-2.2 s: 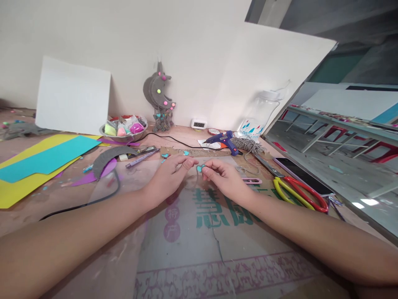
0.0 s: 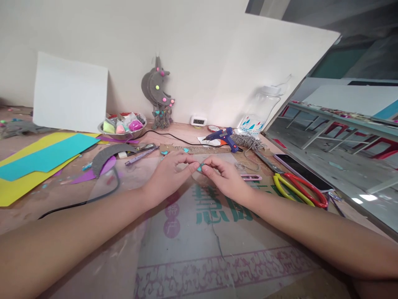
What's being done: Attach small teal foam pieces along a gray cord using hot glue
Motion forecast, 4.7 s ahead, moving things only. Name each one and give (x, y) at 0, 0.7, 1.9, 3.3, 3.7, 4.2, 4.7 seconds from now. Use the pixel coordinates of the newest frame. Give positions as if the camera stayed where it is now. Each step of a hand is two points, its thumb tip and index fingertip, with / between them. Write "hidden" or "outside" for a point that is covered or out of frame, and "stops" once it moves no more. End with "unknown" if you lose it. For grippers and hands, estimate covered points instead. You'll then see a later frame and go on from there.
small teal foam piece: (200, 169) (201, 169) (200, 165) (194, 160) (195, 161) (193, 160) (187, 152)
thin gray cord: (203, 164) hidden (204, 164) (201, 172) (202, 172) (202, 171) (197, 163)
blue hot glue gun: (223, 136) (223, 136) (223, 136) (224, 135) (225, 136) (241, 128) (226, 151)
left hand: (198, 163)/(199, 168) (199, 166)/(199, 170) (198, 165)/(200, 173) (192, 157)/(189, 164) (193, 158)/(190, 164) (190, 157)/(190, 163) (184, 152)/(184, 157)
right hand: (203, 166)/(205, 173) (203, 166)/(204, 171) (203, 163)/(204, 170) (231, 145)/(231, 136) (229, 148)/(229, 141) (233, 137)/(233, 142) (217, 158)/(221, 161)

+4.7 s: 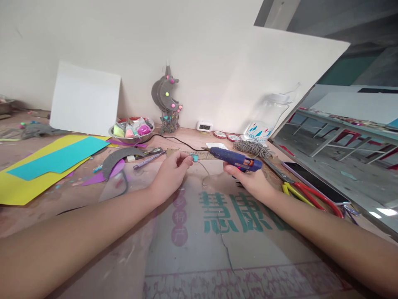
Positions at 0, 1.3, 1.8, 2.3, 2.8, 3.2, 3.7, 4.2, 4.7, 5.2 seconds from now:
blue hot glue gun: (235, 159) (229, 168) (228, 168) (230, 167) stops
right hand: (225, 165)/(228, 168) (218, 174)/(227, 173) (219, 173)/(225, 172) (219, 172)/(227, 171) (218, 173)/(224, 170) (219, 173)/(224, 171) (218, 175)/(225, 172) (219, 173)/(224, 170) (221, 169)/(224, 169) (222, 171)/(221, 170)

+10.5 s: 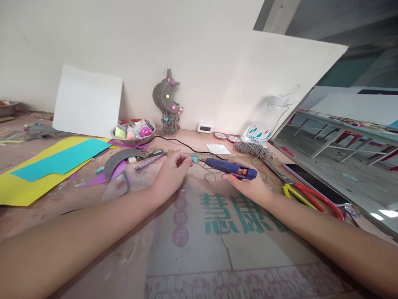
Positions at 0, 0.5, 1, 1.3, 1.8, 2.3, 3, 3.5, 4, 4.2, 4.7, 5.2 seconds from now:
small teal foam piece: (195, 159) (195, 160) (197, 161) (198, 162) (198, 163) (199, 165) (202, 172) (203, 174) (203, 174) (203, 174) (203, 170) (203, 170)
blue hot glue gun: (231, 169) (229, 166) (235, 143) (232, 140) (229, 142) stops
left hand: (191, 158)/(192, 164) (192, 159)/(193, 165) (195, 160)/(194, 167) (195, 160)/(194, 167) (195, 161)/(195, 168) (195, 163)/(195, 169) (200, 171)/(197, 177) (201, 172)/(197, 178) (201, 171)/(198, 178) (201, 172)/(198, 178) (204, 177)/(200, 183) (204, 176)/(202, 182)
right hand: (221, 174)/(226, 171) (220, 172)/(223, 166) (231, 148)/(234, 153) (229, 146)/(233, 149) (234, 143)/(234, 138) (211, 169)/(212, 168) (210, 169)/(211, 171) (209, 170)/(210, 172) (209, 173)/(210, 174) (208, 172)/(208, 173) (207, 170)/(206, 176) (207, 170)/(206, 175)

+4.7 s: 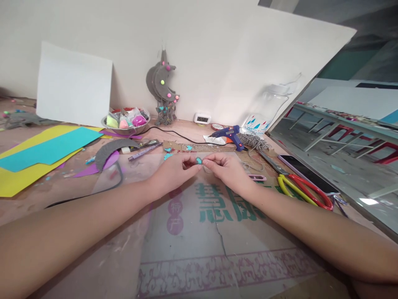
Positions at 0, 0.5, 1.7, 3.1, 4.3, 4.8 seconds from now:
thin gray cord: (203, 164) (204, 164) (204, 163) (203, 154) (203, 160) (205, 161)
left hand: (200, 167)/(196, 173) (200, 166)/(198, 172) (199, 160)/(196, 168) (195, 154)/(192, 162) (198, 158)/(200, 164) (200, 163)/(198, 170)

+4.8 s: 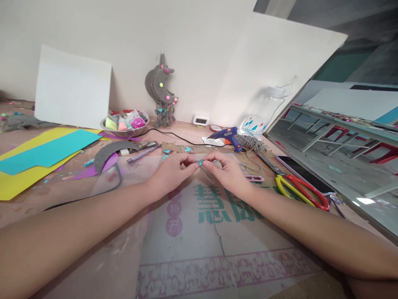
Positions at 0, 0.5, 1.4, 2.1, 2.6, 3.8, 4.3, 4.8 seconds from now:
thin gray cord: (203, 162) (203, 163) (209, 172) (205, 171) (205, 171) (205, 168) (205, 169) (209, 176)
pink thread snips: (254, 179) (254, 179) (246, 178) (214, 157) (207, 163) (212, 156) (215, 170) (219, 168)
right hand: (204, 162)/(204, 165) (203, 163)/(204, 167) (242, 181)/(249, 175) (215, 158)/(208, 153) (208, 167)/(204, 158) (213, 160)/(207, 153) (202, 173)/(202, 167) (205, 165)/(205, 173)

